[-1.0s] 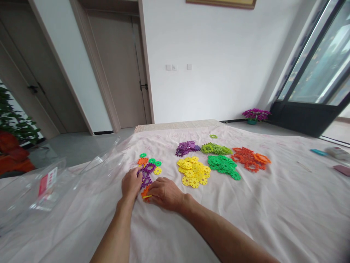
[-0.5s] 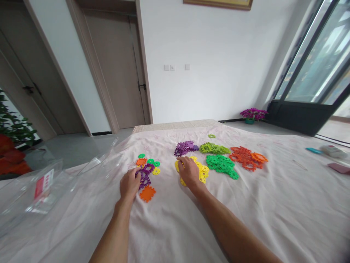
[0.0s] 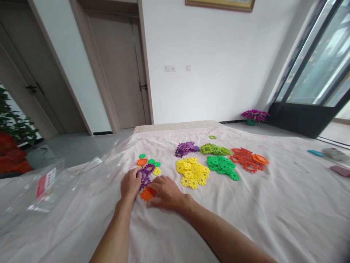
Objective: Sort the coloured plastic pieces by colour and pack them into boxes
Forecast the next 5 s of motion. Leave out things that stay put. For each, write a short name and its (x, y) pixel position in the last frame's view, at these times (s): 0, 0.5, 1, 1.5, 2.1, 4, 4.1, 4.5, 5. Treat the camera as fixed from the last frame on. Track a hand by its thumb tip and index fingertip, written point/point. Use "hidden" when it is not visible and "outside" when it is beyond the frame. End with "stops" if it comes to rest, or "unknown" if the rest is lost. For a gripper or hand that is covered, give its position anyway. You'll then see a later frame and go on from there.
orange square plastic piece: (148, 194) (149, 185) (215, 150) (226, 154) (241, 159) stops
green plastic snowflake disc: (157, 164) (157, 164) (157, 164) (157, 164) (157, 164) (157, 164) (157, 164) (160, 164) (203, 153)
purple plastic piece: (145, 178) (145, 175) (149, 185) stops
right hand: (146, 207)/(147, 190) (152, 189)/(154, 188) (219, 149)/(217, 149) unknown

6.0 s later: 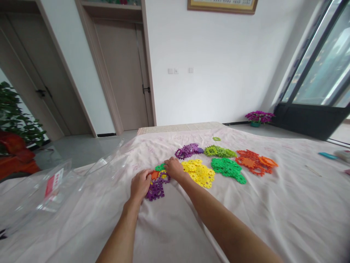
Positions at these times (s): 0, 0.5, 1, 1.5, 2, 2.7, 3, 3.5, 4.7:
green plastic snowflake disc: (162, 167) (168, 164) (215, 155) hidden hidden hidden hidden hidden hidden
purple plastic piece: (155, 189) (155, 189) (155, 189) (155, 189) (155, 189) (155, 189) (154, 189) (158, 182) hidden
right hand: (166, 166)/(165, 166) (171, 163)/(170, 161) (219, 154)/(216, 152) (170, 171)/(170, 168) (170, 171)/(171, 171) (161, 183)/(159, 178) (156, 195)/(156, 184) (163, 182)/(162, 177) (161, 197)/(161, 182)

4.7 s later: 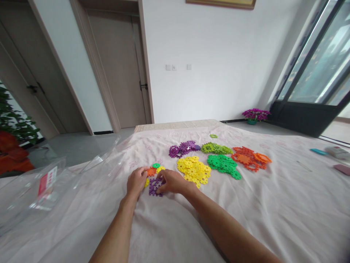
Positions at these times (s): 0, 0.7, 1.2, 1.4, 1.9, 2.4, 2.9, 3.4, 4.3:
orange toothed plastic piece: (151, 172) (151, 172) (151, 172) (151, 172) (151, 172) (151, 172) (151, 172) (151, 172) (160, 171)
yellow plastic snowflake disc: (161, 169) (161, 169) (161, 169) (161, 169) (161, 169) (159, 173) (172, 165) (183, 157) hidden
purple plastic piece: (156, 186) (172, 153) hidden hidden hidden hidden hidden hidden hidden
left hand: (145, 172)/(149, 169) (145, 172)/(149, 169) (145, 172)/(149, 168) (143, 171)/(148, 168) (137, 171)/(141, 167) (138, 173)/(142, 168) (138, 172)/(143, 168) (142, 173)/(146, 168) (144, 172)/(149, 169)
right hand: (158, 193)/(158, 179) (174, 163)/(172, 155) (156, 186)/(159, 181) (158, 187)/(160, 180) (174, 165)/(173, 157) (159, 178)/(160, 175) (163, 174)/(163, 176) (186, 157)/(184, 156) (166, 168)/(166, 171)

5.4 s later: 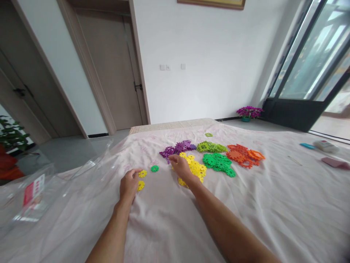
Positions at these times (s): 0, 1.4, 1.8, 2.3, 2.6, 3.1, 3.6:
green plastic snowflake disc: (155, 169) (177, 156) hidden hidden hidden hidden hidden
yellow plastic snowflake disc: (141, 186) (141, 186) (141, 186) (141, 186) (141, 186) (142, 183) (163, 164)
yellow plastic snowflake disc: (142, 174) (142, 174) (142, 174) (150, 179) (147, 181) (148, 188) (148, 188)
left hand: (137, 174)/(141, 171) (137, 175)/(142, 172) (137, 175)/(142, 172) (146, 172)/(149, 169) (138, 166)/(140, 161) (135, 165)/(138, 159) (138, 170)/(139, 166)
right hand: (172, 162)/(169, 158) (182, 155)/(178, 154) (216, 149)/(213, 148) (164, 169)/(159, 168) (147, 187)/(145, 179) (144, 187)/(147, 186) (168, 163)/(169, 167)

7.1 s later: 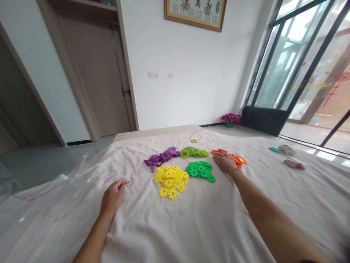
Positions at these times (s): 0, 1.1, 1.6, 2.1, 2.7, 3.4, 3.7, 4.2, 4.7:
right hand: (215, 159)/(212, 156) (194, 177)/(185, 173) (169, 155)/(169, 155) unknown

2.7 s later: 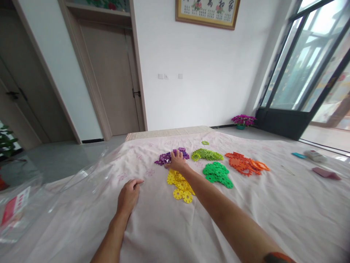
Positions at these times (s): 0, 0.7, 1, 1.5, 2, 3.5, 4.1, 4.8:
left hand: (137, 185)/(142, 182) (137, 185)/(142, 182) (137, 186)/(142, 182) (137, 186)/(142, 183) (137, 186)/(142, 183) (133, 204)/(129, 193) (131, 205)/(128, 195) (131, 205)/(128, 195)
right hand: (164, 167)/(171, 153) (192, 157)/(192, 153) (213, 157)/(211, 156) (213, 165)/(213, 162) (197, 181)/(194, 170) (234, 179)/(233, 175) (235, 180)/(232, 175) (237, 180)/(235, 173)

